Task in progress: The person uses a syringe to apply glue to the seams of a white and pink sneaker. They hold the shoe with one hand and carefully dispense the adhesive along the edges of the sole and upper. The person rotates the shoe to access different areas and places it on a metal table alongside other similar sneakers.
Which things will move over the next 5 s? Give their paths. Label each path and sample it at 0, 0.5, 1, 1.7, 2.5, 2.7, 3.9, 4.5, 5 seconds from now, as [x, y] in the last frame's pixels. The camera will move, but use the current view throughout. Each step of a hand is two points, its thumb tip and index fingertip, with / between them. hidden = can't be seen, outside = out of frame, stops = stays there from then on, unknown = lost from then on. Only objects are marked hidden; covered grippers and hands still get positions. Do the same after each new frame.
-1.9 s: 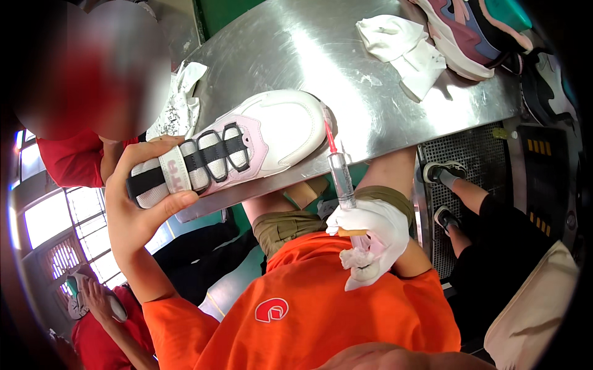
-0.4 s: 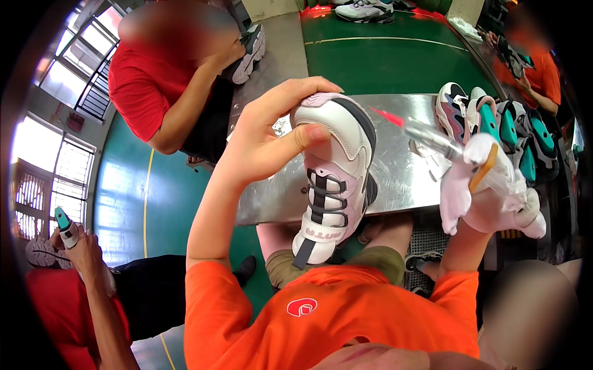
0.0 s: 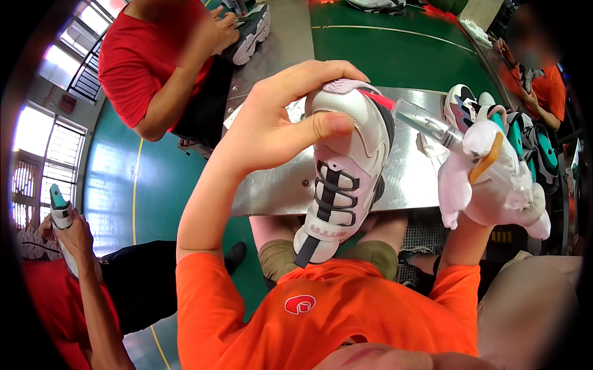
glue syringe with red tip: [424, 123] [392, 116] [368, 116] [380, 131] [441, 130] [454, 160] [398, 137] [390, 142] [449, 140]
white and pink sneaker: [345, 171] [337, 159] [329, 152] [329, 160] [346, 168] [341, 161] [343, 160] [341, 164] [342, 165]
left hand: [347, 127]/[348, 76] [312, 107]/[309, 70] [278, 97]/[279, 78] [276, 106]/[278, 87] [306, 103]/[301, 70] [301, 88]/[302, 63] [304, 83]/[310, 71] [304, 87]/[309, 73] [302, 81]/[307, 66]
right hand: [527, 174]/[481, 101] [487, 162]/[439, 109] [456, 161]/[385, 127] [463, 181]/[403, 131] [428, 219]/[440, 143] [442, 219]/[451, 166] [472, 227]/[409, 143] [458, 193]/[415, 154] [428, 231]/[444, 160]

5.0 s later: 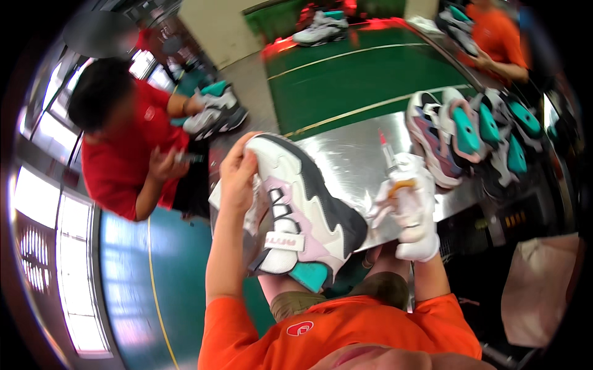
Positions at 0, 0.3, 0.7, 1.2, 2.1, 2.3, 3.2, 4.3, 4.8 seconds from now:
glue syringe with red tip: [389, 157] [403, 184] [395, 188] [400, 187] [400, 212] [407, 214] [415, 217] [416, 206] [379, 209]
white and pink sneaker: [301, 211] [304, 149] [288, 94] [293, 94] [330, 70] [342, 70] [347, 44] hidden hidden
white and pink sneaker: hidden [391, 118] [391, 118] [391, 118] [391, 118] [391, 118] [391, 118] [305, 246] [307, 242]
left hand: [253, 149]/[258, 133] [255, 85]/[260, 80] [254, 93]/[248, 104] [257, 96]/[256, 103] [305, 73]/[305, 79] [318, 75]/[318, 81] [343, 76]/[313, 69] [291, 275]/[297, 269] [289, 272]/[296, 264]
right hand: [390, 250]/[392, 178] [371, 243]/[392, 198] [370, 249]/[390, 205] [374, 244]/[391, 204] [401, 269]/[400, 225] [419, 276]/[408, 226] [407, 276]/[414, 228] [420, 219]/[414, 196] [474, 194]/[410, 193]

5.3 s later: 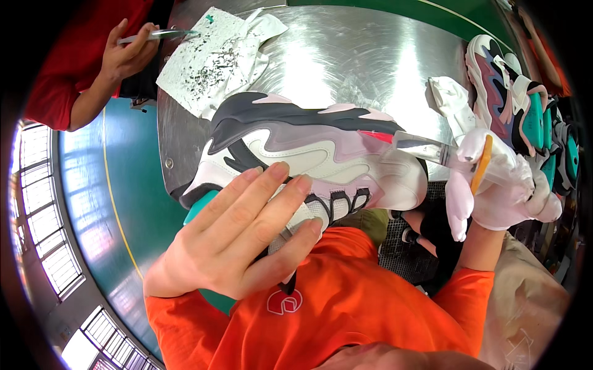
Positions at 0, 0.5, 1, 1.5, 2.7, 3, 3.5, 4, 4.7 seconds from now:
glue syringe with red tip: [423, 148] [428, 148] [440, 156] [427, 161] [449, 207] [445, 214] [406, 189] [452, 166] [449, 149]
white and pink sneaker: [306, 159] [309, 160] [314, 159] [323, 157] [320, 170] [326, 164] [333, 140] [331, 154] [336, 124]
left hand: [289, 228]/[301, 219] [293, 227]/[296, 218] [290, 223]/[301, 217] [284, 224]/[299, 212] [292, 241]/[304, 233] [286, 234]/[302, 221] [289, 198]/[287, 124] [286, 224]/[297, 175] [376, 75]/[359, 48]
right hand: [546, 191]/[463, 133] [547, 182]/[454, 167] [556, 194]/[458, 162] [481, 187]/[468, 170] [487, 281]/[451, 214] [455, 304]/[442, 225] [387, 288]/[416, 242] [413, 263]/[437, 213] [393, 221]/[434, 167]

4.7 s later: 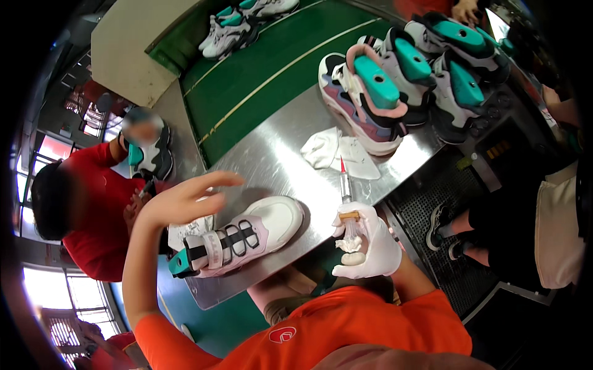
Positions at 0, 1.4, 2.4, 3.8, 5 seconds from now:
glue syringe with red tip: [346, 188] [219, 214] [230, 208] [348, 187] [338, 189]
white and pink sneaker: [241, 238] [215, 276] [211, 263] [197, 156] [185, 142]
left hand: [228, 206]/[239, 180] [201, 247]/[182, 196] [168, 234]/[172, 200] [150, 156]/[162, 160] [341, 19]/[316, 35]
right hand: [335, 272]/[341, 212] [388, 287]/[241, 203] [351, 222]/[253, 193] [346, 257]/[348, 201] [317, 253]/[321, 210]

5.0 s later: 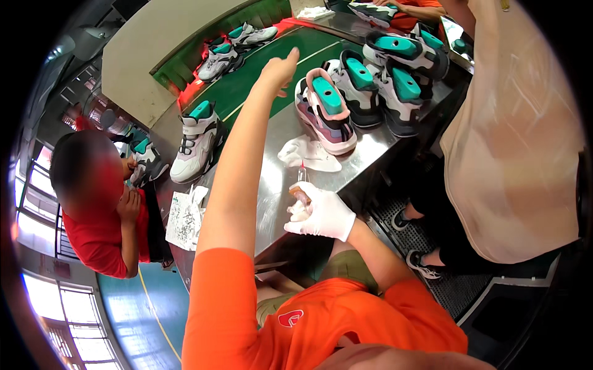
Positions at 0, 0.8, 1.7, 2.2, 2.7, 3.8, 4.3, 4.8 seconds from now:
glue syringe with red tip: [303, 178] [301, 181] [207, 192] [206, 191] hidden hidden hidden [310, 227]
black, blue and mauve sneaker: [325, 109] [239, 88] [196, 242] [191, 240] [205, 239] [245, 258] [254, 265] [238, 277]
left hand: [302, 53]/[287, 67] [256, 29]/[238, 15] [178, 211]/[175, 183] [168, 215]/[164, 187] [152, 220]/[156, 200] [163, 238]/[174, 218] [165, 242]/[181, 229] [160, 261]/[182, 248]
right hand: [289, 229]/[292, 197] [294, 228]/[295, 197] [293, 237]/[225, 194] [274, 215]/[220, 204] unknown

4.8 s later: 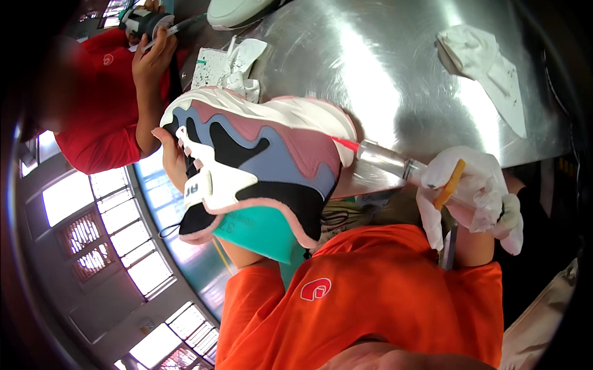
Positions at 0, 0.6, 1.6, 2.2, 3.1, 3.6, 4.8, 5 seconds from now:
glue syringe with red tip: [389, 162] [387, 153] [372, 140] [375, 148] [346, 133] [337, 192] [415, 213] [473, 170]
black, blue and mauve sneaker: [259, 162] [232, 155] [259, 173] [268, 175] [288, 166] [291, 168] [298, 159] [318, 126]
left hand: [152, 153]/[184, 128] [129, 163]/[149, 140] [243, 244]/[263, 232] [268, 255]/[285, 241] [317, 259]/[333, 238] [315, 249]/[336, 229] [340, 219]/[360, 211] [388, 162]/[411, 172]
right hand: [473, 204]/[401, 136] [477, 242]/[417, 178] [456, 220]/[391, 159] [458, 225]/[393, 167] [470, 256]/[387, 138] [437, 266]/[384, 226] [483, 294]/[426, 217] [530, 268]/[482, 167]

